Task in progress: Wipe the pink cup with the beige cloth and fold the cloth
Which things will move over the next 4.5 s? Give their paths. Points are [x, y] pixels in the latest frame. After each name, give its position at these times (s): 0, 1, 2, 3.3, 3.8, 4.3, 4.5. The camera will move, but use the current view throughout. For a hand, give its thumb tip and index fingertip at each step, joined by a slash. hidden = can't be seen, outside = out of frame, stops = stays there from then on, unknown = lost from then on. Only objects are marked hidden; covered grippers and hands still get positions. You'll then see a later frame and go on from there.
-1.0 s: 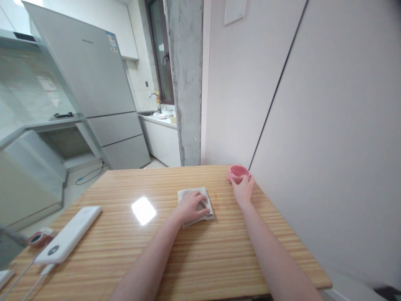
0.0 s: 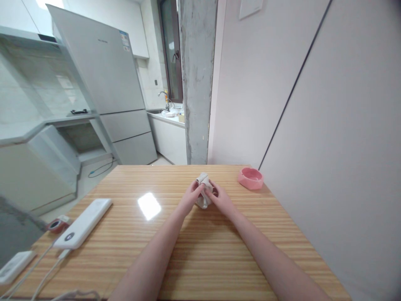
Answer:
beige cloth: [203, 191] [203, 197] [201, 188] [209, 196] [262, 213] stops
left hand: [206, 184]/[206, 180] [178, 187]/[175, 180] unknown
right hand: [205, 191]/[205, 182] [225, 188]/[226, 178] [225, 190]/[223, 186] [219, 198]/[218, 198] [273, 209]/[273, 208] unknown

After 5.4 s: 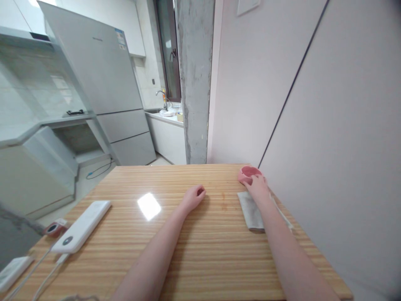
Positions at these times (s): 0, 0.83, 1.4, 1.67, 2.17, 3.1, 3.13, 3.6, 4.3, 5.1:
pink cup: [250, 176] [176, 173] [142, 180] stops
beige cloth: [258, 212] [258, 212] [258, 212] [264, 212] [202, 209] [124, 227] [125, 227] [119, 228] stops
left hand: [205, 192]/[205, 196] [180, 182]/[176, 181] [150, 186]/[146, 185] [152, 184]/[145, 177] [185, 203]/[179, 185] [114, 222]/[116, 211] [118, 221]/[118, 211] [212, 190]/[214, 198] stops
right hand: [245, 181]/[249, 180] [217, 186]/[216, 182] [240, 207]/[237, 205] [242, 204]/[241, 203] [209, 185]/[212, 189] [210, 194]/[211, 197] [210, 194]/[211, 197] unknown

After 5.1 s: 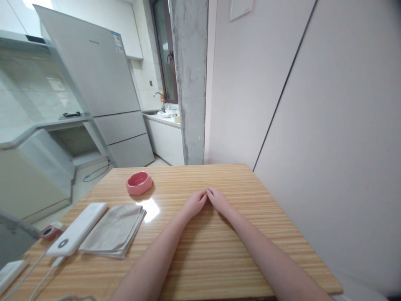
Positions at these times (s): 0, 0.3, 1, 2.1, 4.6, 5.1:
pink cup: [139, 183] [139, 183] [193, 184] [198, 186] [200, 182] [199, 183]
beige cloth: [116, 229] [116, 229] [116, 229] [132, 225] hidden [204, 190]
left hand: [206, 194]/[210, 197] [162, 176]/[157, 171] [198, 191]/[196, 191] [134, 209]/[124, 205] [202, 185]/[191, 176] [194, 180]/[189, 177]
right hand: [205, 190]/[203, 196] [204, 192]/[202, 197] [208, 186]/[210, 178] [203, 195]/[202, 184] unknown

